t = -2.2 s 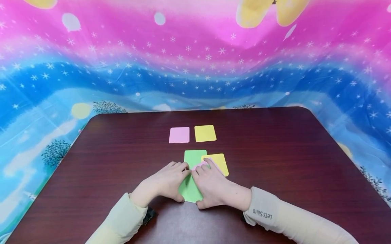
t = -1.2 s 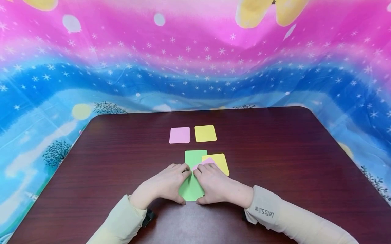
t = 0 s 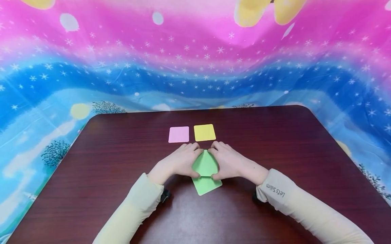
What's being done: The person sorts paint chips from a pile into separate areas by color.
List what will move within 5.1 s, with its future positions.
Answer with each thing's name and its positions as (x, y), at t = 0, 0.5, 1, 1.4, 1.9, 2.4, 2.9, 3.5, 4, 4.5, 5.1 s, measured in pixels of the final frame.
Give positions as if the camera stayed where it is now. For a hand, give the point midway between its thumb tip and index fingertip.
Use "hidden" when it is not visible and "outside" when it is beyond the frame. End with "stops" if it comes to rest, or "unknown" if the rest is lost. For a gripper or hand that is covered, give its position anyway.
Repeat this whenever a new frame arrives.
green paint chip: (205, 163) (212, 156) (219, 147) (223, 142) (226, 136) (230, 133) stops
left hand: (203, 165) (209, 156) (217, 148) (220, 142) (223, 137) (228, 135) (229, 133) (227, 133) (219, 135) (213, 139) (208, 150)
right hand: (212, 166) (218, 157) (224, 148) (229, 142) (232, 137) (235, 134) (235, 131) (235, 132) (234, 134) (232, 140) (225, 152)

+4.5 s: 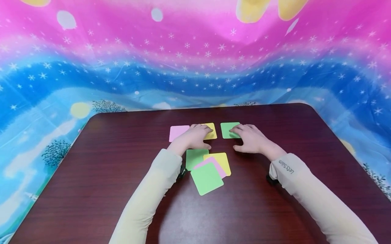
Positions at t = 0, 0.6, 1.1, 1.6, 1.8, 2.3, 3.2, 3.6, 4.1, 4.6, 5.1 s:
green paint chip: (207, 179) (207, 179) (207, 179) (207, 179) (207, 179) (207, 178) (210, 174) (214, 167) (219, 157) (225, 147) (228, 140)
left hand: (214, 139) (210, 149) (204, 161) (201, 174) (200, 177) (203, 182) (207, 179) (209, 170) (214, 159) (220, 149) (224, 142)
right hand: (233, 139) (226, 152) (223, 163) (218, 175) (216, 176) (215, 176) (218, 173) (221, 166) (227, 156) (233, 148) (236, 140)

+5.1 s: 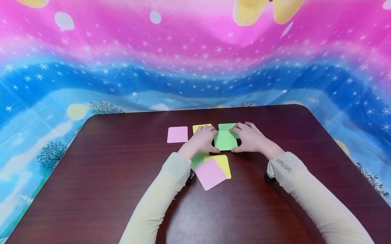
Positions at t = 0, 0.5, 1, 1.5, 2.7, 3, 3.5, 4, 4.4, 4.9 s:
green paint chip: (225, 140) (228, 136) (229, 133) stops
left hand: (221, 142) (224, 137) (225, 135) (226, 133) (223, 133) (218, 135) (213, 141) (211, 151) (210, 161) (208, 171)
right hand: (233, 141) (235, 136) (236, 134) (237, 131) (235, 132) (234, 136) (232, 145) (229, 155) (226, 164) (221, 173)

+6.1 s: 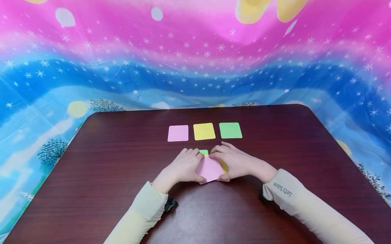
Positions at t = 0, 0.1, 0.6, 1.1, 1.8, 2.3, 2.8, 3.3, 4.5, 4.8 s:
pink paint chip: (210, 169) (209, 167) (199, 159) (190, 147) (182, 138) (179, 134) stops
left hand: (206, 171) (205, 170) (197, 160) (189, 148) (181, 138) (178, 135) (176, 134) (177, 134) (191, 149) (195, 153)
right hand: (216, 169) (215, 167) (206, 158) (199, 148) (190, 139) (186, 135) (184, 134) (184, 134) (202, 145) (207, 149)

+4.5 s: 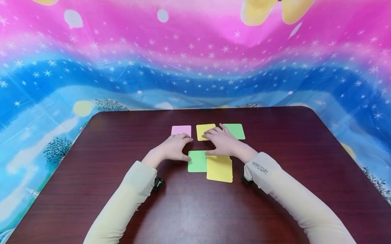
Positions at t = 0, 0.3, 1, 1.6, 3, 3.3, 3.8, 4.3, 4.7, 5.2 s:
yellow paint chip: (219, 168) (219, 168) (219, 168) (220, 168) (217, 158) (214, 152) (210, 141) (208, 134) stops
left hand: (194, 150) (198, 154) (211, 166) (215, 172) (213, 160) (211, 153) (207, 143) (206, 135) stops
right hand: (205, 146) (211, 149) (222, 162) (227, 169) (224, 159) (221, 153) (216, 142) (214, 134) stops

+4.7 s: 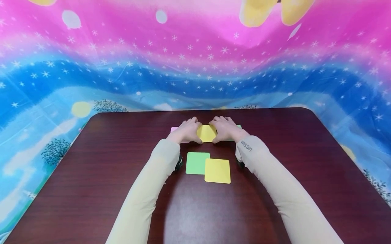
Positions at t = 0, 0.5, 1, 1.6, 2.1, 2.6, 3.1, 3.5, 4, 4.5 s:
left hand: (204, 135) (204, 135) (204, 136) (203, 141) (203, 149) (206, 160) (211, 170) stops
right hand: (212, 133) (213, 134) (212, 135) (216, 141) (221, 152) (223, 162) (225, 171) stops

